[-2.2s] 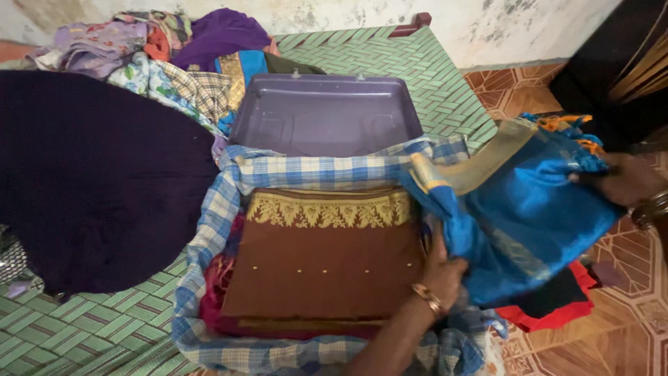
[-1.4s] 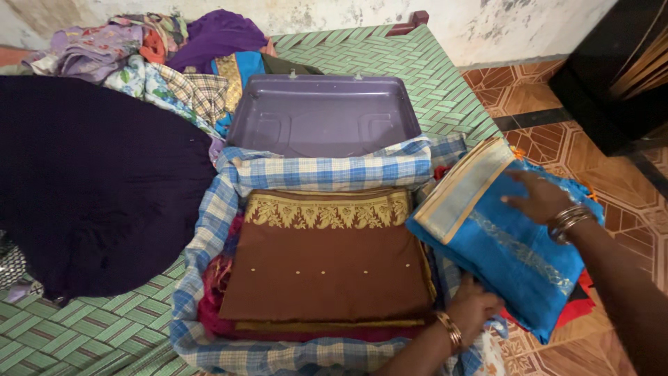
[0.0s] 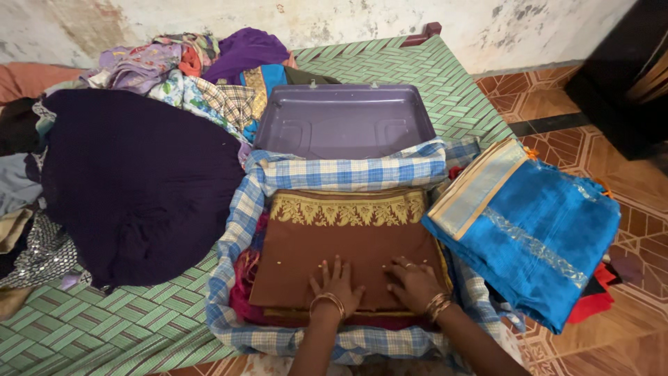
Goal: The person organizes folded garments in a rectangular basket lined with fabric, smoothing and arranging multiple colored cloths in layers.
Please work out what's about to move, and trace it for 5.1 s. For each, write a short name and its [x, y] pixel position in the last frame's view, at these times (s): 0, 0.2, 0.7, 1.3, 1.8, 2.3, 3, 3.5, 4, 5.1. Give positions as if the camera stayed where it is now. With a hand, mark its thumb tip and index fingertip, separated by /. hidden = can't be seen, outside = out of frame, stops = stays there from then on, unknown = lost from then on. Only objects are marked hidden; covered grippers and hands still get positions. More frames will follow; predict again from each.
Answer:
brown sari with gold border: [350, 253] [350, 253] [350, 253] [350, 253] [350, 253] [349, 250] [349, 241] stops
left hand: [363, 288]/[347, 260] [362, 288]/[347, 261] [361, 289]/[347, 262] [378, 306]/[354, 264] [374, 317]/[364, 269] [367, 288]/[365, 274] [320, 280]/[329, 246] [282, 252]/[246, 265] [289, 258]/[272, 257] [287, 263]/[288, 265]
right hand: [391, 287]/[387, 267] [391, 287]/[386, 268] [392, 286]/[387, 270] [391, 288]/[386, 271] [394, 279]/[394, 261] [380, 289]/[381, 263] [390, 275]/[398, 270] [392, 268]/[401, 258] [391, 283]/[393, 275] [408, 289]/[383, 268]

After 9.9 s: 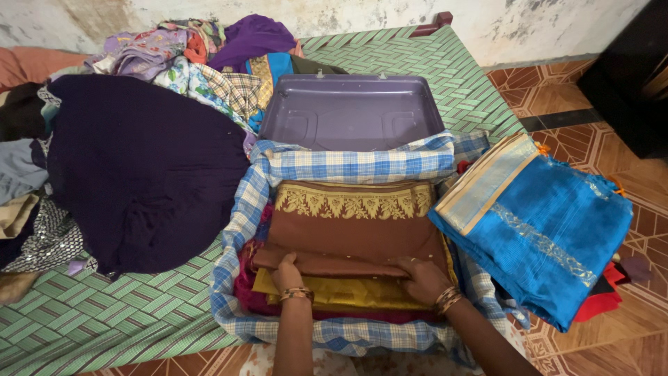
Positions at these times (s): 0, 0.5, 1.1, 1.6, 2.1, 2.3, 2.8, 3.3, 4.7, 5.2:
brown sari with gold border: [354, 231] [353, 230] [352, 231] [351, 231] [352, 232] [352, 234] [354, 236] [355, 236] [386, 238] [384, 238]
left hand: [292, 252]/[291, 253] [292, 252]/[281, 248] [290, 251]/[293, 257] [290, 254]/[288, 256] [293, 260]/[295, 261] [293, 258]/[293, 260] [293, 264]/[270, 242] [292, 262]/[277, 235] [399, 297]/[417, 271] [410, 302]/[419, 275]
right hand: [404, 281]/[389, 259] [404, 280]/[388, 259] [404, 280]/[388, 258] [402, 281]/[386, 259] [401, 283]/[384, 263] [396, 289]/[384, 265] [385, 296]/[381, 265] [390, 294]/[381, 265] [408, 253]/[403, 251] [412, 257]/[407, 249]

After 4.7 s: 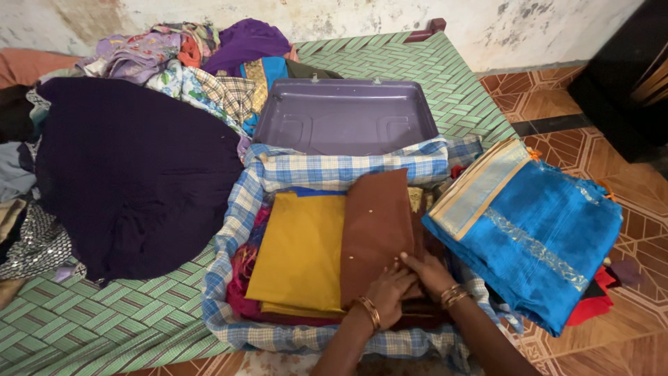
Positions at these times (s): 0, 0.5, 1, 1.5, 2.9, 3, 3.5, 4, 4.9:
blue sari with pale gold border: [526, 230] [526, 230] [526, 230] [526, 230] [526, 230] [526, 230] [526, 230] [525, 226] [538, 206]
left hand: [395, 299]/[413, 273] [407, 303]/[416, 277] [392, 281]/[379, 253] [398, 289]/[386, 259] [363, 274]/[361, 262] [361, 274]/[360, 260] [349, 275]/[349, 263] [359, 284]/[354, 281] [356, 285]/[350, 280]
right hand: [404, 255]/[399, 253] [408, 259]/[403, 251] [410, 257]/[412, 242] [409, 262]/[437, 233] [406, 261]/[406, 236] [403, 264]/[403, 240] [397, 265]/[399, 234] [420, 247]/[419, 230] [469, 198]/[489, 185]

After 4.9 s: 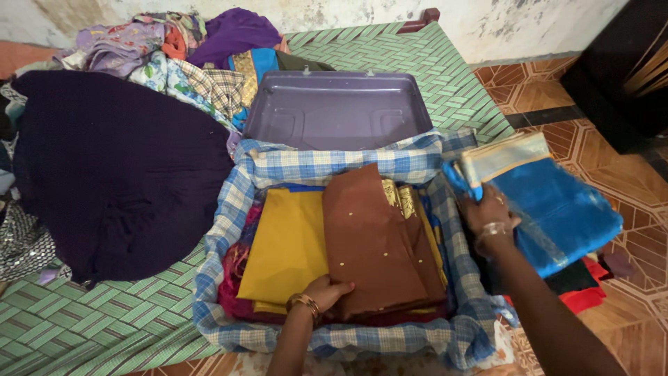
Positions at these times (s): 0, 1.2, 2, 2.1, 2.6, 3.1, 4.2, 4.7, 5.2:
blue sari with pale gold border: [534, 204] [520, 210] stops
brown sari with gold border: [376, 242] [363, 243] [337, 251] [336, 252] [331, 255] [327, 256] [337, 250] [352, 245] [349, 244]
left hand: [352, 285]/[346, 279] [346, 258]/[337, 245] [272, 239]/[282, 228] [259, 240]/[272, 231] [261, 268]/[254, 270] [244, 268]/[238, 265] [283, 266]/[258, 243] [294, 276]/[286, 254] [289, 269]/[263, 247]
right hand: [466, 195]/[485, 182] [380, 259]/[381, 237] [391, 262]/[399, 235] [407, 249]/[421, 229] [408, 250]/[407, 225] [419, 239]/[425, 228] [413, 258]/[414, 241] [423, 247]/[435, 226] [420, 250]/[438, 221]

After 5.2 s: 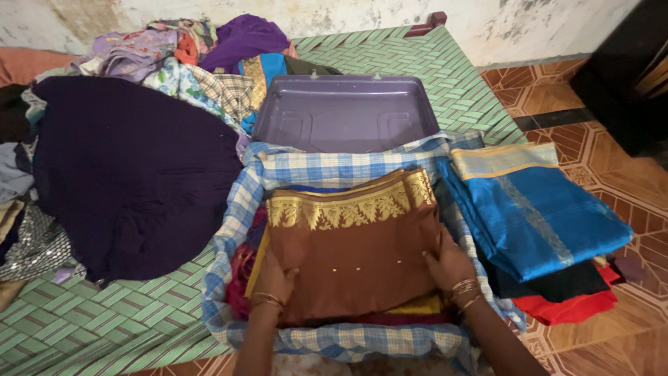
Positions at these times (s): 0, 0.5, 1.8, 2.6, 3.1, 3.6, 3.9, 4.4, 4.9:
left hand: [295, 271]/[270, 249] [356, 293]/[350, 256] [316, 234]/[299, 216] stops
right hand: [425, 253]/[444, 224] [386, 297]/[376, 266] [385, 224]/[403, 198] [383, 223]/[402, 199] [384, 224]/[400, 200] [384, 224]/[398, 201] [384, 224]/[398, 201] [384, 224]/[398, 202] [384, 226]/[392, 202]

